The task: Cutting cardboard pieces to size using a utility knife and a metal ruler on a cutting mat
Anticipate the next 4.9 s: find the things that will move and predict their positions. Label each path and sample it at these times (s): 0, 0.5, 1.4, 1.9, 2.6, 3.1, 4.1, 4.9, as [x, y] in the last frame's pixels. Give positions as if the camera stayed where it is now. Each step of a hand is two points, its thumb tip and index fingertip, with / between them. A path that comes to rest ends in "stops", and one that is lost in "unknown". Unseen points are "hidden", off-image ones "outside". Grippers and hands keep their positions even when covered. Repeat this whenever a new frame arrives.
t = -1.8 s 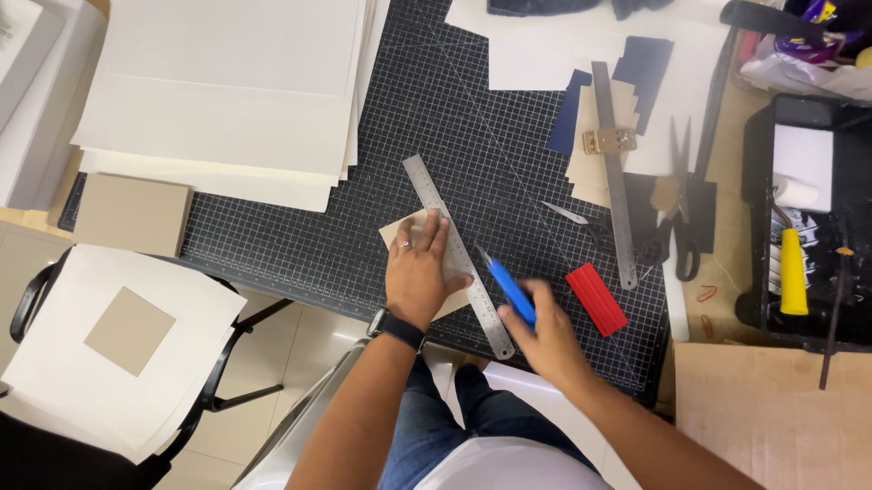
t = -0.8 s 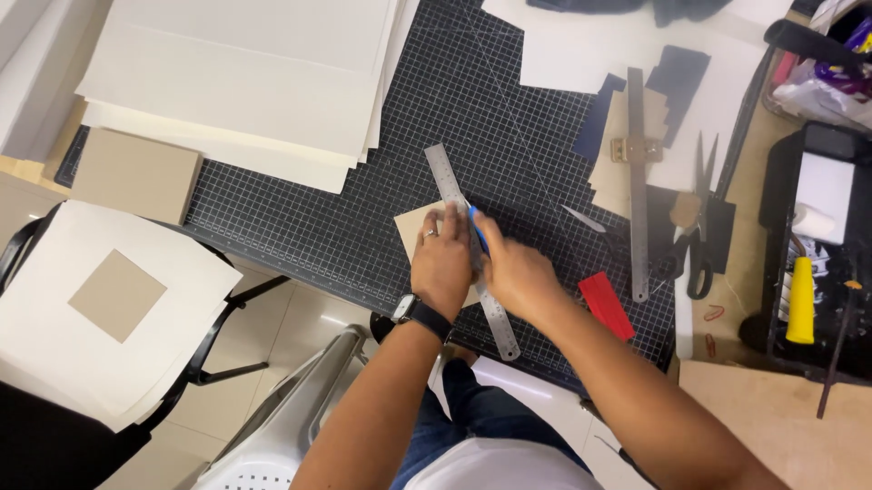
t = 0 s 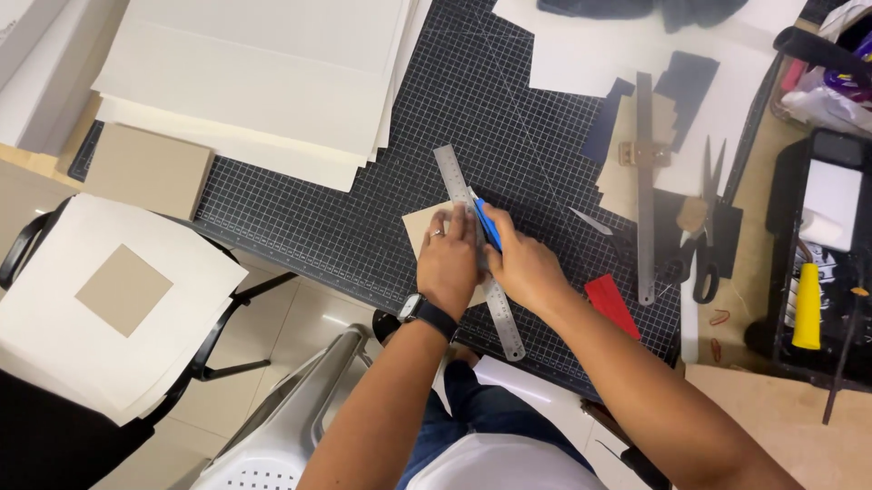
blue utility knife: [486, 222] [486, 227] [484, 224] [515, 295] [519, 239] [510, 276] [472, 222] [426, 220]
plain steel ruler: [478, 252] [479, 250] [479, 251] [480, 253] [480, 252] [478, 251] [563, 195] [563, 195]
single beige cardboard piece: [443, 256] [443, 257] [442, 255] [442, 256] [444, 258] [447, 260] [388, 250] [353, 261]
left hand: [482, 276]/[467, 218] [478, 271]/[469, 218] [481, 272]/[468, 218] [486, 279]/[471, 218] [488, 281]/[470, 220] [457, 266]/[434, 203] [351, 225]/[348, 212] [119, 187]/[83, 190]
right hand: [487, 251]/[485, 213] [493, 252]/[486, 219] [488, 254]/[485, 218] [521, 328]/[513, 289] [514, 267]/[520, 221] [488, 315]/[521, 285] [442, 253]/[464, 236] [398, 252]/[412, 235]

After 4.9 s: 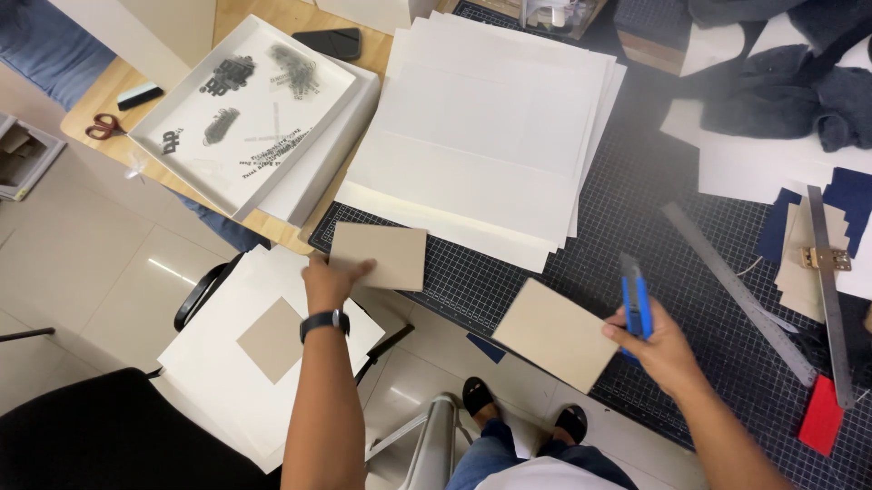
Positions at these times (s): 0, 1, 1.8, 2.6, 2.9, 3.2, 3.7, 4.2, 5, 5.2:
blue utility knife: [635, 304] [778, 324] [767, 318] [799, 322] [796, 328] [784, 307] [790, 312] [775, 312] [701, 309] [679, 330]
stack of beige cardboard pieces: [379, 256] [646, 302] [648, 300] [656, 303] [655, 303] [651, 298] [650, 301] [642, 305] [555, 312] [423, 265]
left hand: [372, 259]/[330, 258] [605, 308]/[590, 289] [603, 304]/[629, 276] [601, 307]/[629, 282] [602, 306]/[630, 281] [602, 296]/[594, 251] [599, 301]/[586, 268] [597, 297]/[581, 269] [512, 280]/[505, 264] [384, 244]/[375, 232]
right hand: [606, 330]/[617, 316] [688, 309]/[728, 297] [682, 311]/[701, 291] [692, 318]/[721, 322] [711, 314]/[724, 301] [705, 292]/[705, 289] [711, 296]/[709, 294] [709, 307]/[708, 307] [638, 319]/[644, 303] [631, 342]/[645, 325]

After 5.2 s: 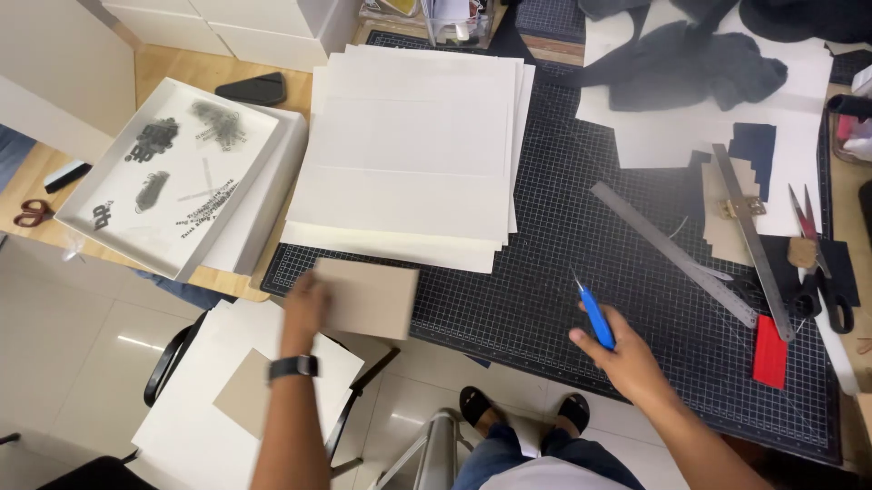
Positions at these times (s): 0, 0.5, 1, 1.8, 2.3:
blue utility knife: [595, 317] [653, 321] [843, 292] outside outside
plain steel ruler: [674, 255] [674, 255] [674, 255] [652, 265] [654, 273]
stack of beige cardboard pieces: [365, 298] [318, 265] [355, 252] hidden hidden
steel ruler with brass stop: [753, 240] [753, 240] [753, 240] [758, 222] [870, 210]
left hand: [324, 284]/[316, 274] [287, 266]/[262, 237] [498, 299]/[490, 272] [651, 272]/[657, 260] [651, 273]/[663, 265]
right hand: [570, 333]/[584, 313] [638, 336]/[631, 330] [799, 317]/[839, 279] [738, 270]/[764, 262] [838, 251]/[866, 233]

